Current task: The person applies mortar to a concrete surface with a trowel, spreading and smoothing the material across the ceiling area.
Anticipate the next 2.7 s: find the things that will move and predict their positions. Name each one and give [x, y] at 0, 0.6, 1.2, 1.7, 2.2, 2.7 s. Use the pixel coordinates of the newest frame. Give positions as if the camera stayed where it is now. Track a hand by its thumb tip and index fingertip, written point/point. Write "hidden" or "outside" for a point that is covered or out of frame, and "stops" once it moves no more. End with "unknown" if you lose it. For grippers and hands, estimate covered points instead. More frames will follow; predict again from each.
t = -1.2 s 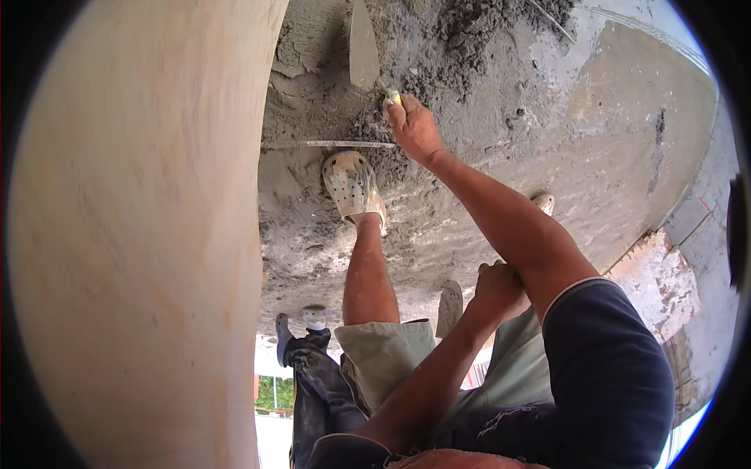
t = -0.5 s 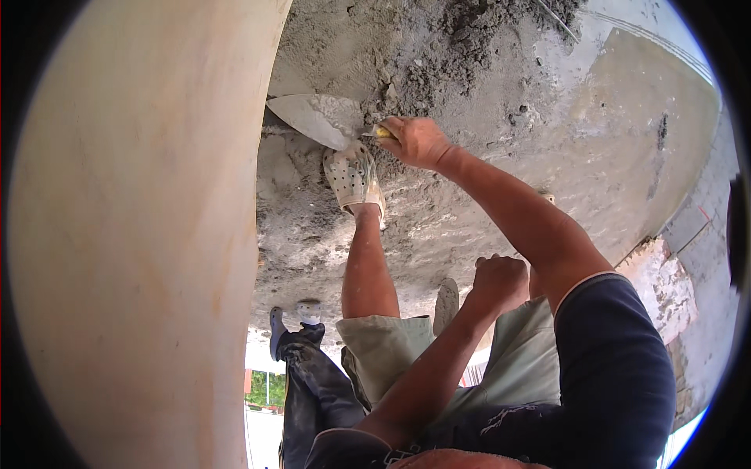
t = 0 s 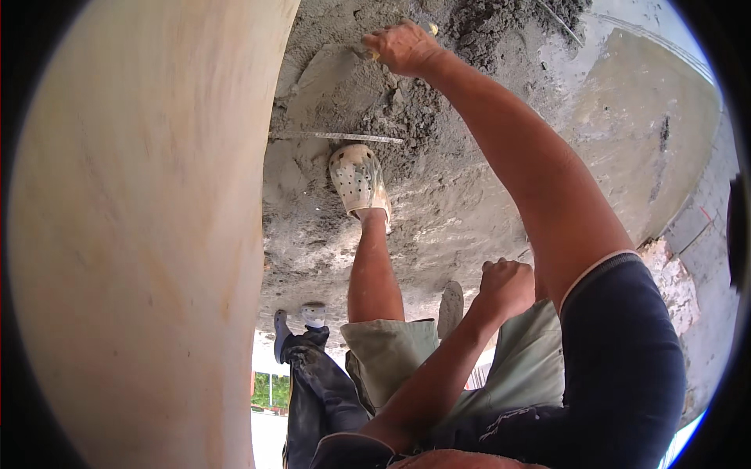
pointed metal trowel with yellow handle: [333, 70] [330, 75] [360, 17] [597, 171] [618, 289] [594, 311]
left hand: [523, 285]/[520, 285] [523, 284]/[523, 284] [529, 284]/[526, 276] [456, 281]/[449, 279] [452, 358]/[437, 339] [563, 374]/[533, 359]
right hand: [384, 46]/[371, 38] [385, 48]/[371, 38] [380, 66]/[383, 71] [628, 224]/[609, 228] [623, 309]/[612, 311] [590, 323]/[583, 324]

